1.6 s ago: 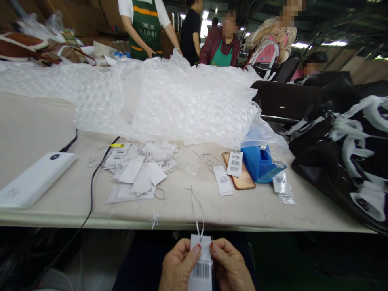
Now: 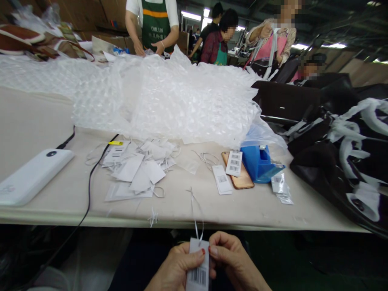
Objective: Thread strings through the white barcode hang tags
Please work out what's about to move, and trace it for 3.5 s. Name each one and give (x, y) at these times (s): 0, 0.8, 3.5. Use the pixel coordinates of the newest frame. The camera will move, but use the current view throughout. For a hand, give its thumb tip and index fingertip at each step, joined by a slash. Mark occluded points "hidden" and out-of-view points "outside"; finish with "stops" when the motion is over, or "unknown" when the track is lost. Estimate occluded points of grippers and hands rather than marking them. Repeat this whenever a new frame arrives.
left hand: (210, 250)/(211, 253) (208, 257)/(211, 262) unknown
right hand: (210, 248)/(213, 252) (213, 256)/(212, 257) (288, 153)/(286, 159)

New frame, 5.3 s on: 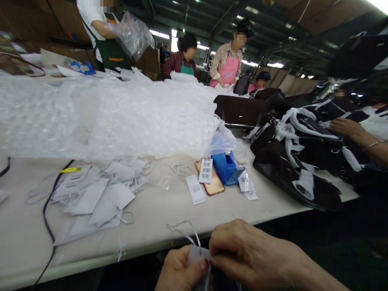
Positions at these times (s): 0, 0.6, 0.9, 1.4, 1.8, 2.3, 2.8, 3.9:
white barcode hang tag with string: (199, 268) (199, 286) (199, 289) (199, 287) (199, 287) (200, 283) (194, 278) (189, 281)
left hand: (213, 259)/(208, 269) (215, 268)/(210, 280) (215, 275)/(208, 280) (212, 283)/(209, 279) (211, 280)/(208, 277) (208, 284)/(210, 284) (203, 268)/(203, 271) (203, 268)/(200, 276)
right hand: (218, 259)/(218, 269) (210, 261)/(216, 269) (206, 271)/(212, 269) (211, 265)/(213, 269) (205, 264)/(214, 267) (215, 259)/(209, 267) (205, 255)/(210, 262) (204, 267)/(209, 272)

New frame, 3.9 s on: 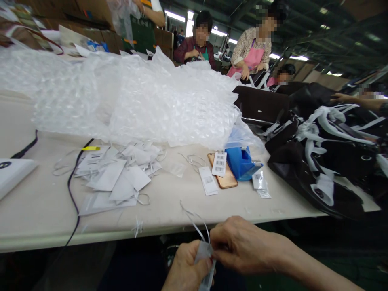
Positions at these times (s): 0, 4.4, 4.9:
right hand: (220, 255)/(225, 261) (268, 162)/(266, 163) (261, 179)/(261, 176)

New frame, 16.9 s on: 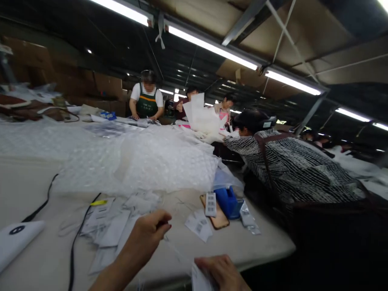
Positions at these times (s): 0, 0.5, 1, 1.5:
white barcode hang tag: hidden (205, 276) (202, 279) (204, 266)
left hand: (171, 224)/(172, 224) (163, 233)/(162, 234) (200, 263)/(199, 257) (198, 264)/(191, 273)

